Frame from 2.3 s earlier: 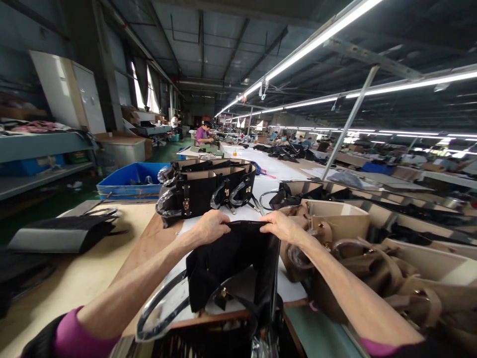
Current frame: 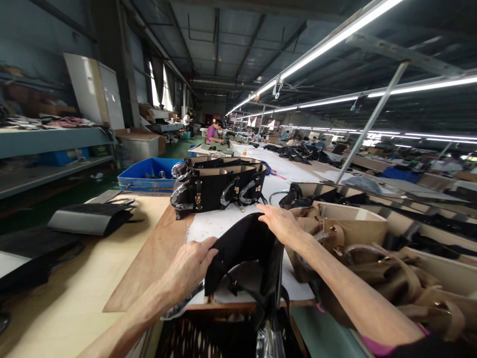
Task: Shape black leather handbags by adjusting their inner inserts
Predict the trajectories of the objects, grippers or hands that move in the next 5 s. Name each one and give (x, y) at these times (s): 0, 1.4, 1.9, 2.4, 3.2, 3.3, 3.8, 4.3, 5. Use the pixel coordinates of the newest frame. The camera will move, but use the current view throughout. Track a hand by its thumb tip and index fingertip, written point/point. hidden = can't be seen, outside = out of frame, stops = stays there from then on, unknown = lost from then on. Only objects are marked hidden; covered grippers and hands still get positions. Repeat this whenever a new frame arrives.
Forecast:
black leather handbag: (244, 264) (245, 247) (239, 253) (235, 252) (238, 256) stops
left hand: (213, 248)/(215, 255) (212, 213)/(217, 210) (220, 212)/(230, 209) (221, 214)/(230, 211) (231, 214)/(228, 219) (231, 214)/(228, 219) (230, 213)/(229, 217) (228, 213)/(227, 216) (226, 212)/(228, 211)
right hand: (259, 219)/(255, 213) (265, 255)/(260, 260) (277, 261)/(275, 253) (263, 236)/(265, 237) (273, 234)/(274, 239) (273, 231)/(272, 236) (270, 226)/(270, 232) (246, 215)/(247, 219) (235, 213)/(233, 215)

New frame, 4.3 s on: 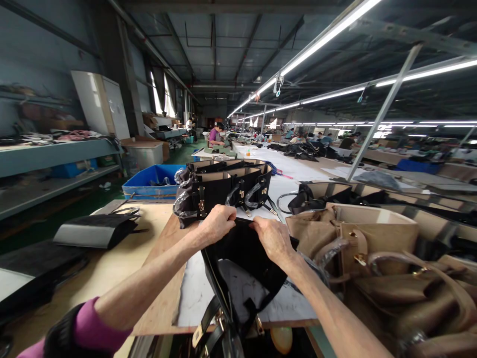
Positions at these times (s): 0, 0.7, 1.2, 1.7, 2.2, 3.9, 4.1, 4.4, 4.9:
black leather handbag: (244, 271) (245, 272) (245, 273) (260, 281) (282, 305) hidden hidden hidden (253, 299)
left hand: (233, 223)/(232, 227) (230, 222)/(233, 221) (233, 223)/(241, 215) (246, 223)/(254, 212) (279, 237)/(278, 214) unknown
right hand: (252, 224)/(255, 228) (240, 223)/(238, 224) (266, 231)/(275, 240) (295, 254)/(317, 273) (285, 252)/(282, 233) unknown

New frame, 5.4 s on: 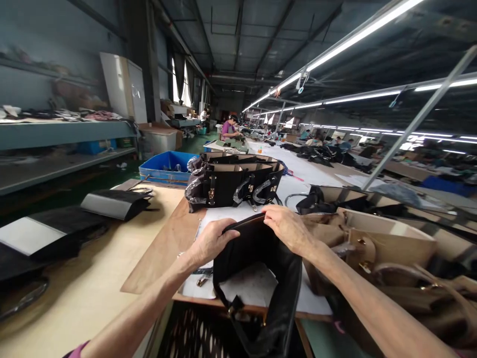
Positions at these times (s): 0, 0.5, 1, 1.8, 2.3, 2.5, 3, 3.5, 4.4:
black leather handbag: (259, 273) (258, 272) (257, 273) (258, 275) (258, 272) (258, 270) (262, 272) (269, 274) (273, 276)
left hand: (238, 231)/(239, 230) (239, 230)/(241, 229) (238, 229)/(242, 232) (242, 232)/(239, 238) (242, 227)/(240, 237) (242, 228)/(240, 240) (263, 226)/(265, 227) (255, 224)/(268, 227) (277, 228)/(279, 229)
right hand: (266, 218)/(262, 219) (265, 216)/(267, 222) (264, 215)/(268, 222) (266, 218)/(266, 222) (265, 217)/(268, 223) (266, 217)/(269, 223) (279, 238)/(282, 216) (292, 235)/(299, 241) (293, 237)/(295, 242)

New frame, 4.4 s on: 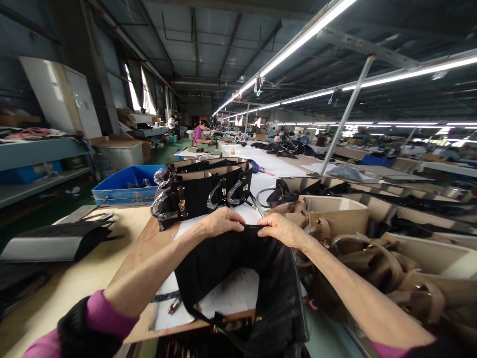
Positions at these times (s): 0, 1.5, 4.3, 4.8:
black leather handbag: (242, 278) (243, 287) outside outside
right hand: (258, 234)/(261, 238) (248, 231)/(252, 233) unknown

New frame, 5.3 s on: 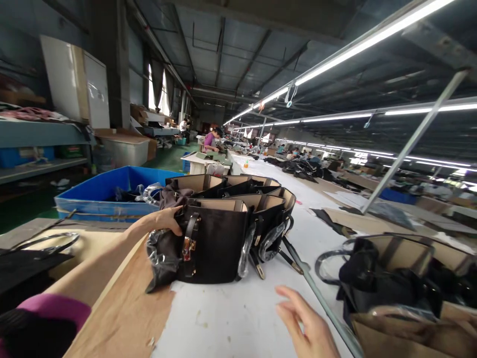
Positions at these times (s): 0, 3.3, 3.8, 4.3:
black leather handbag: (216, 187) (251, 234) (262, 251) (280, 263)

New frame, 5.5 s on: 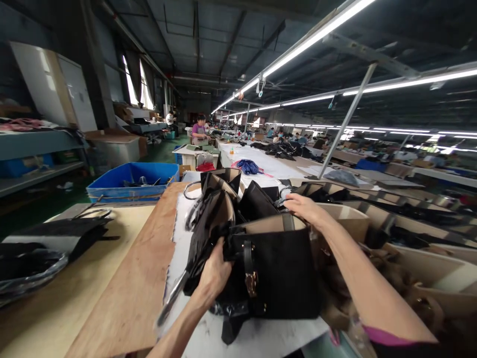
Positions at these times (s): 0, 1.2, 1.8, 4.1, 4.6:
black leather handbag: (270, 268) (272, 334) outside hidden (266, 307)
left hand: (229, 255)/(227, 232) (240, 297)/(237, 280) outside unknown

